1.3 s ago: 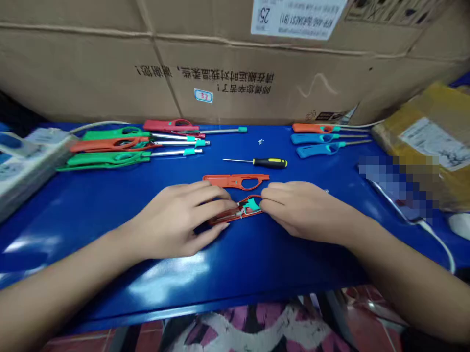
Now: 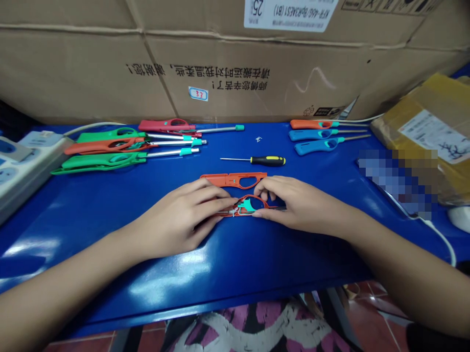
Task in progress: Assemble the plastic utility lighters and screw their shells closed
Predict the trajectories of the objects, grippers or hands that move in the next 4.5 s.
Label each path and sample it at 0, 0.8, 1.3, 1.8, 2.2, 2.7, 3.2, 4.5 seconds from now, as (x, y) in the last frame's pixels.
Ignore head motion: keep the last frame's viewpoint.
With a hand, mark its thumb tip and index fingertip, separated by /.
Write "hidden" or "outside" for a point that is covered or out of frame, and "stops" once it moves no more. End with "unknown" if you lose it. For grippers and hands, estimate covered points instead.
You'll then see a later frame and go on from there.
orange lighter body with teal trigger and metal nozzle: (240, 207) (231, 207) (231, 208) (230, 205) stops
left hand: (220, 216)/(239, 205) (232, 211)/(232, 202) (233, 211)/(233, 203) (234, 209)/(233, 199) (226, 202)/(236, 195) (225, 196)/(231, 199) (225, 202)/(234, 200) (223, 199)/(231, 198)
right hand: (254, 217)/(257, 202) (244, 222)/(246, 206) (244, 214)/(252, 205) (246, 210)/(244, 196) (249, 208)/(249, 191) (253, 202)/(257, 195) (255, 207)/(274, 202) (247, 214)/(252, 216)

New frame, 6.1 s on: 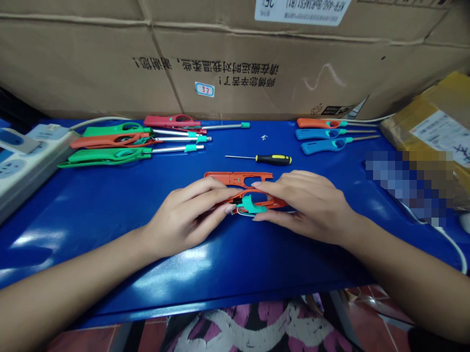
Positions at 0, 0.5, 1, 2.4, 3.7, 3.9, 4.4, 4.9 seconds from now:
left hand: (229, 208)/(243, 195) (229, 208)/(243, 194) (230, 209)/(243, 194) (234, 200)/(244, 194) (211, 212)/(221, 207) (211, 211)/(220, 206) (220, 212)/(234, 193) (225, 214)/(246, 203)
right hand: (260, 219)/(252, 190) (254, 214)/(253, 194) (255, 214)/(252, 190) (251, 211)/(244, 194) (273, 205)/(275, 198) (288, 213)/(291, 212) (285, 205)/(286, 209) (282, 200)/(282, 205)

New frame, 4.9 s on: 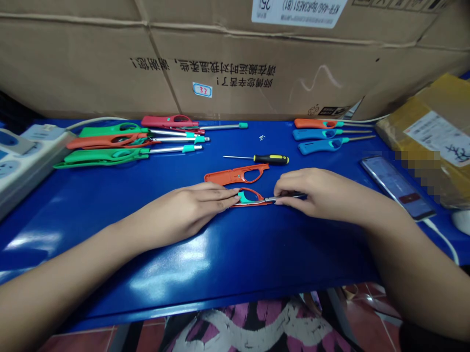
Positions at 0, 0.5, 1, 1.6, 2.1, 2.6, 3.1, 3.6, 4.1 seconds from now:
right hand: (280, 199)/(279, 204) (278, 201)/(283, 205) (277, 203)/(280, 203) (261, 198)/(265, 199) (251, 204)/(253, 204) (259, 203)/(251, 204) (263, 200)/(253, 201) stops

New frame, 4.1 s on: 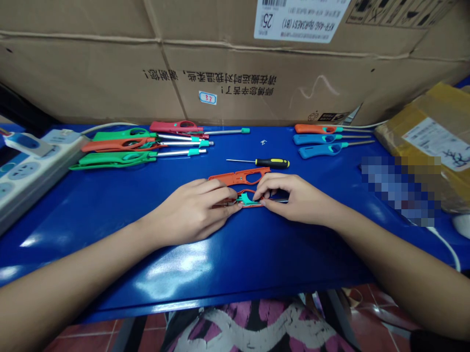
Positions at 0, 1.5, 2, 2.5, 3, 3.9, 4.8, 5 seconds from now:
left hand: (231, 215)/(244, 207) (213, 200)/(224, 178) (217, 191)/(220, 162) (218, 207)/(232, 203) (215, 206)/(231, 203) (212, 193)/(221, 187) (232, 201)/(237, 191) (229, 200)/(235, 193)
right hand: (264, 201)/(255, 203) (265, 185)/(257, 183) (265, 183)/(256, 178) (268, 182)/(269, 179) (268, 206)/(273, 207) (271, 203)/(271, 205) (259, 208)/(250, 196) (259, 207)/(249, 195)

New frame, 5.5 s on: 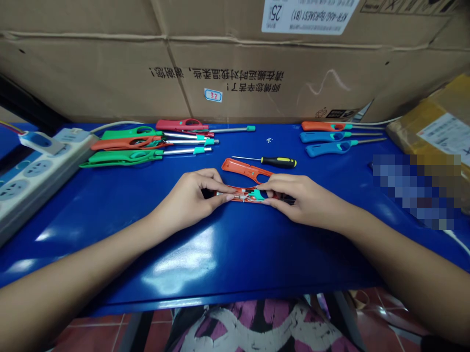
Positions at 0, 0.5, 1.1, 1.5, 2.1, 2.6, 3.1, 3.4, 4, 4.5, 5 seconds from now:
orange lighter shell cover: (248, 170) (248, 170) (248, 170) (250, 171) (250, 172) (251, 172) (260, 167) (256, 169) (255, 187) (246, 168) (250, 195)
black and yellow screwdriver: (269, 160) (269, 160) (269, 160) (269, 160) (269, 160) (269, 160) (269, 160) (269, 164) (266, 172) stops
left hand: (235, 195)/(241, 189) (233, 196)/(239, 190) (233, 203)/(242, 199) (234, 203)/(240, 197) (234, 202)/(240, 196) (234, 201)/(242, 195) (232, 203)/(243, 193) (229, 192)/(225, 172) (232, 195)/(235, 179) (226, 178)/(225, 168) (230, 207)/(238, 192)
right hand: (264, 200)/(254, 195) (264, 201)/(253, 195) (259, 199)/(256, 191) (269, 197)/(258, 192) (276, 186)/(268, 184) (272, 177)/(267, 169) (280, 176)/(287, 175) (287, 174)/(291, 177) (280, 198)/(286, 194) (271, 188)/(270, 155) (276, 203)/(259, 190)

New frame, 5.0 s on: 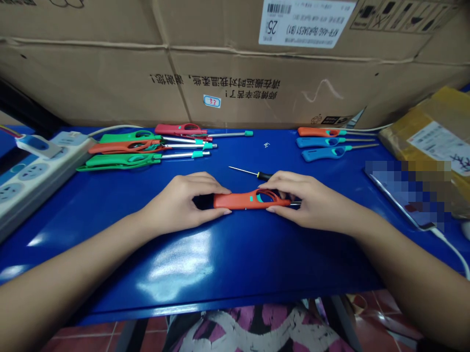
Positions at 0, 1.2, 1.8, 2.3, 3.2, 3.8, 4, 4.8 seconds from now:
orange lighter body with teal trigger and metal nozzle: (247, 206) (246, 203) (245, 205) (244, 204) (242, 206) (243, 192) (240, 190) (245, 194)
orange lighter shell cover: (248, 199) (246, 199) (245, 201) (244, 201) (241, 204) (243, 190) (240, 188) (244, 192)
left hand: (228, 211)/(236, 196) (231, 210)/(235, 197) (232, 212)/(236, 206) (236, 197)/(240, 194) (235, 214)/(246, 206) (223, 202)/(229, 191) (221, 199)/(228, 188) (225, 205)/(236, 193)
right hand: (273, 207)/(256, 194) (267, 206)/(263, 200) (265, 206)/(266, 201) (255, 204)/(253, 199) (256, 215)/(247, 200) (271, 195)/(263, 191) (276, 192)/(273, 193) (266, 203)/(255, 192)

